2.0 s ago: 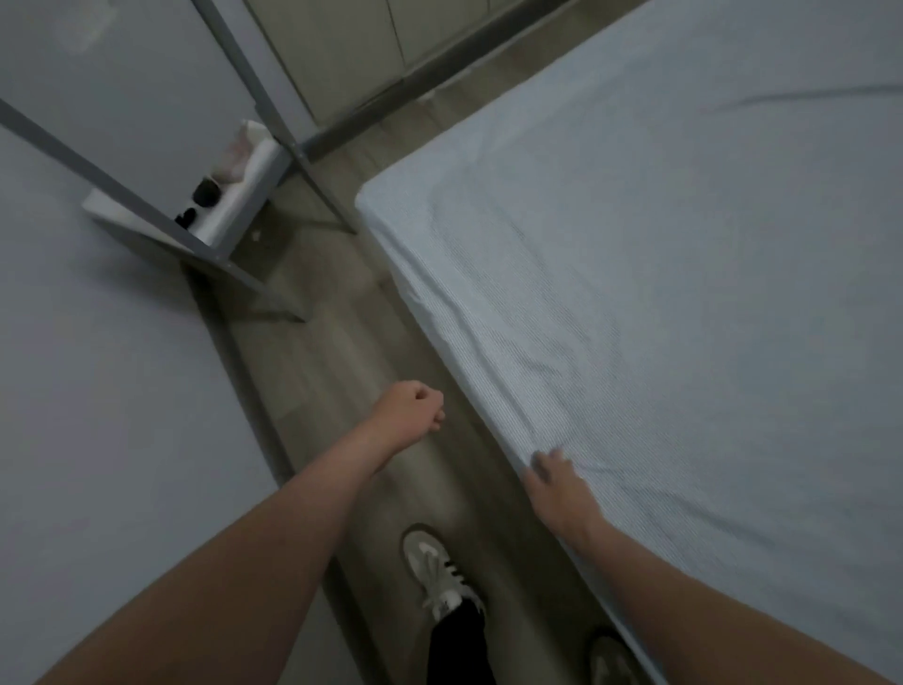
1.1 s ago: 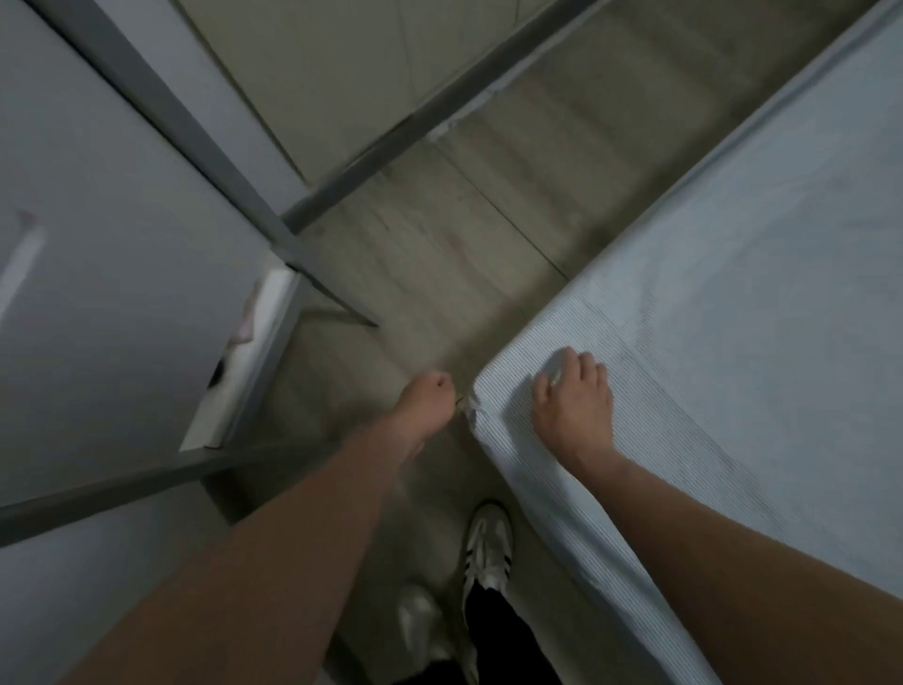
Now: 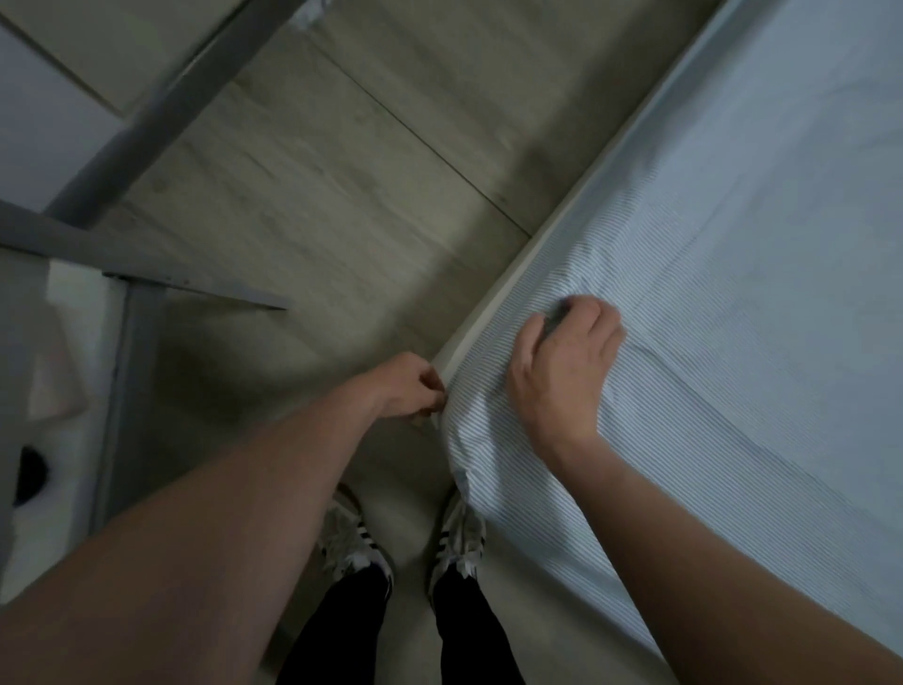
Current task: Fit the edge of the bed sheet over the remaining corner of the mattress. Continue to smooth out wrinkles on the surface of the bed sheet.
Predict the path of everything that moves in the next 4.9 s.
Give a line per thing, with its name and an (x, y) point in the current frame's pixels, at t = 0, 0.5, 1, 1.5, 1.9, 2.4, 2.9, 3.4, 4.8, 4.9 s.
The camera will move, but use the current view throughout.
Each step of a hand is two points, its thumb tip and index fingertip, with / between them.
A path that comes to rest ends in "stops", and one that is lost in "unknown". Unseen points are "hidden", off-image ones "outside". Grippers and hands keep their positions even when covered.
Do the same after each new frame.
light blue striped bed sheet: (748, 339) (734, 325) (698, 265) (671, 267) (674, 274) (778, 322) (812, 413) (863, 425) (892, 460) outside
left hand: (445, 400)/(441, 402) (450, 393)/(451, 398) (458, 383)/(440, 395) (429, 389)/(416, 385) (431, 374)/(417, 393) (494, 271)/(478, 305) (647, 370)/(628, 301) (830, 462)/(794, 437) outside outside
right hand: (544, 318)/(563, 305) (451, 339)/(449, 319) (450, 367)/(455, 360) (427, 343)/(427, 341) (404, 334)/(397, 323) (631, 280)/(687, 252) (720, 455)/(758, 450) (827, 536)/(851, 511) outside outside

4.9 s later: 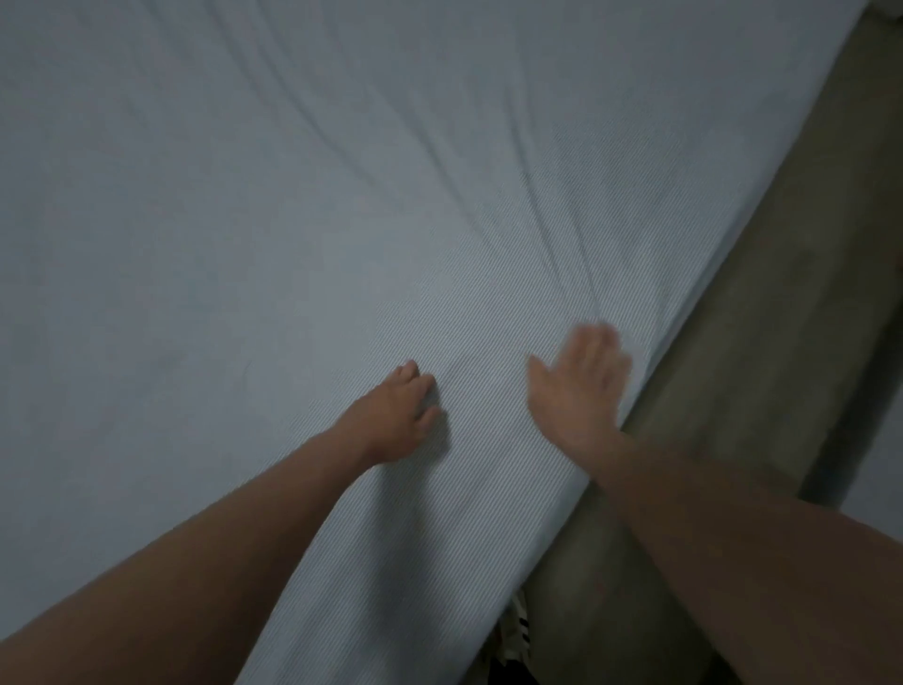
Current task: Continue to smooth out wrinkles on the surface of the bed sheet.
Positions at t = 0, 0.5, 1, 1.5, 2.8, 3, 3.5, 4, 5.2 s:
light blue striped bed sheet: (374, 254) (335, 173) (465, 142) (481, 110) (267, 128) stops
left hand: (438, 406)/(427, 398) (384, 299)/(369, 276) (593, 223)/(585, 194) (530, 196)/(507, 172) (396, 134)/(379, 127) outside unknown
right hand: (539, 357)/(591, 328) (454, 247)/(483, 196) (669, 216)/(729, 210) (537, 156)/(539, 124) (457, 101)/(490, 108) (119, 96)/(210, 102) unknown

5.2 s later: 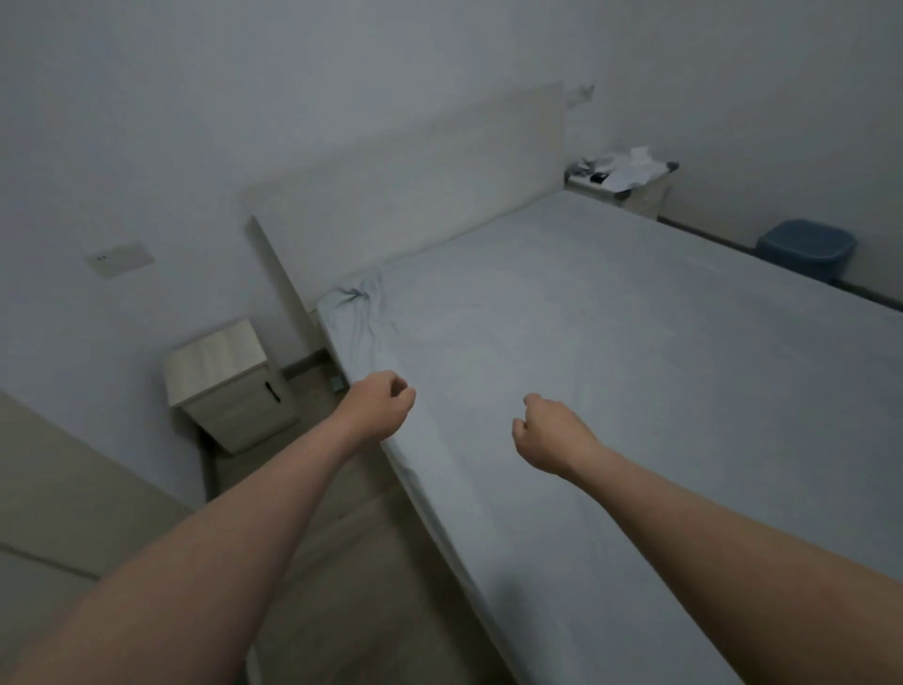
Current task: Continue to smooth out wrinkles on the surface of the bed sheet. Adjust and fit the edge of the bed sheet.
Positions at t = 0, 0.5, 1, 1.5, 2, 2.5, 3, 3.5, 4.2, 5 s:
light blue striped bed sheet: (621, 381) (621, 381) (577, 422) (542, 415) (459, 374) (416, 341) (416, 341) (416, 341) (408, 317) (415, 346)
left hand: (410, 388)/(404, 391) (450, 392)/(449, 393) (497, 413)/(499, 403) (438, 410)/(433, 406) (362, 383)/(361, 383) (322, 363)/(326, 363) (308, 307)/(308, 310) (313, 296)/(312, 296) (313, 306)/(313, 309) (324, 340)/(322, 344)
right hand: (524, 416)/(532, 409) (542, 434)/(554, 440) (551, 437)/(574, 430) (426, 440)/(430, 429) (360, 418)/(365, 407) (327, 395)/(329, 406) (336, 339)/(342, 342) (334, 307)/(342, 308) (315, 315)/(318, 317) (303, 356)/(311, 351)

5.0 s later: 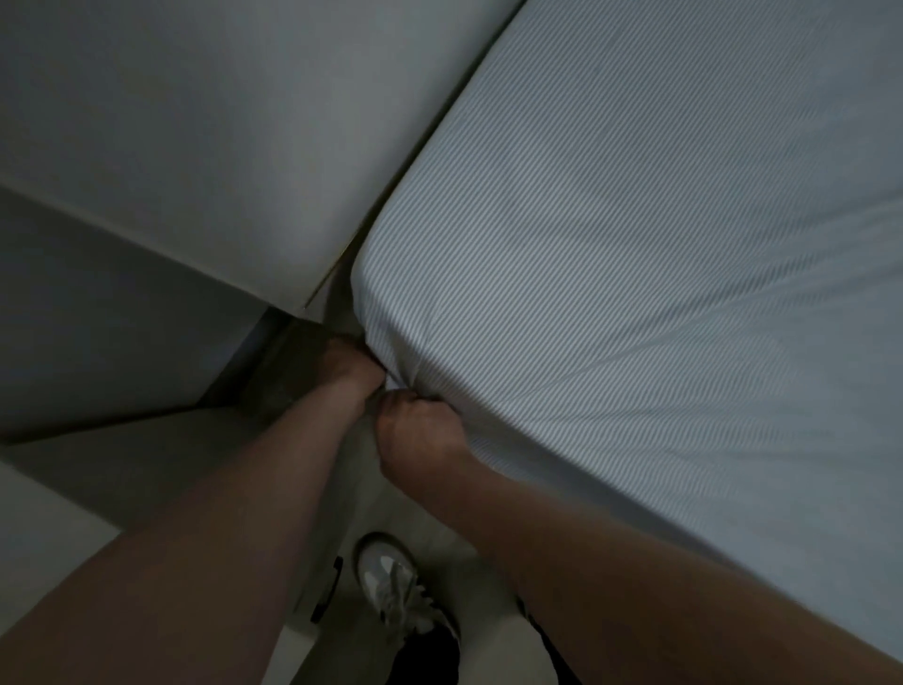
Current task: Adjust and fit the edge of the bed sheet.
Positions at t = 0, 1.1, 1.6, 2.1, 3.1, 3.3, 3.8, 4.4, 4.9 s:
light blue striped bed sheet: (663, 268) (665, 281) (644, 309) (677, 311) (776, 382) (769, 394) (829, 412) (832, 427) outside
left hand: (373, 345)/(355, 350) (428, 363)/(428, 350) (403, 366)/(407, 360) (444, 398)/(461, 404) (606, 487)/(622, 490) (583, 484)/(606, 484) (770, 607)/(787, 608) (789, 667)/outside outside
right hand: (389, 482)/(404, 451) (528, 460)/(528, 451) (530, 468)/(532, 460) (571, 487)/(560, 473) (798, 628)/(800, 619) (772, 598)/(779, 596) outside outside outside

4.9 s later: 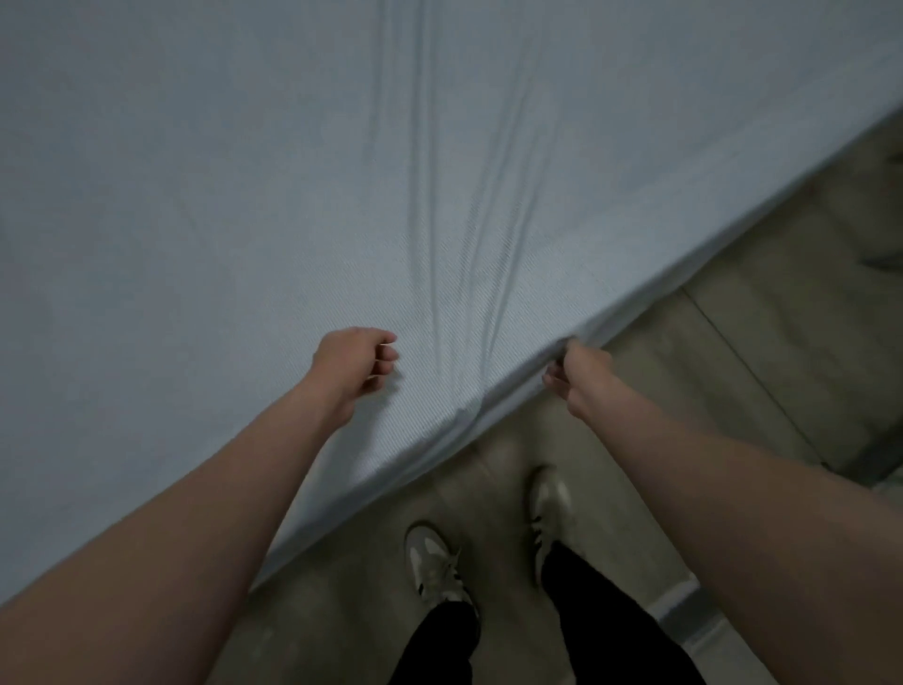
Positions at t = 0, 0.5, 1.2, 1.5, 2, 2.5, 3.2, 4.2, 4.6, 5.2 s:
light blue striped bed sheet: (353, 212) (444, 181) (527, 150) (523, 146) (585, 109) (580, 110) outside outside outside outside
left hand: (384, 340)/(394, 339) (510, 263)/(510, 267) (613, 214)/(607, 212) (629, 200)/(624, 197) (694, 170)/(686, 168) (713, 169)/(711, 162) (813, 41)/(778, 42) (863, 54)/(830, 12) outside outside
right hand: (565, 347)/(559, 345) (580, 344)/(572, 345) (648, 288)/(645, 280) (638, 291)/(628, 292) (713, 234)/(707, 224) (698, 243)/(685, 246) (845, 150)/(839, 143) (839, 149)/(834, 145) (886, 116)/(885, 112) outside

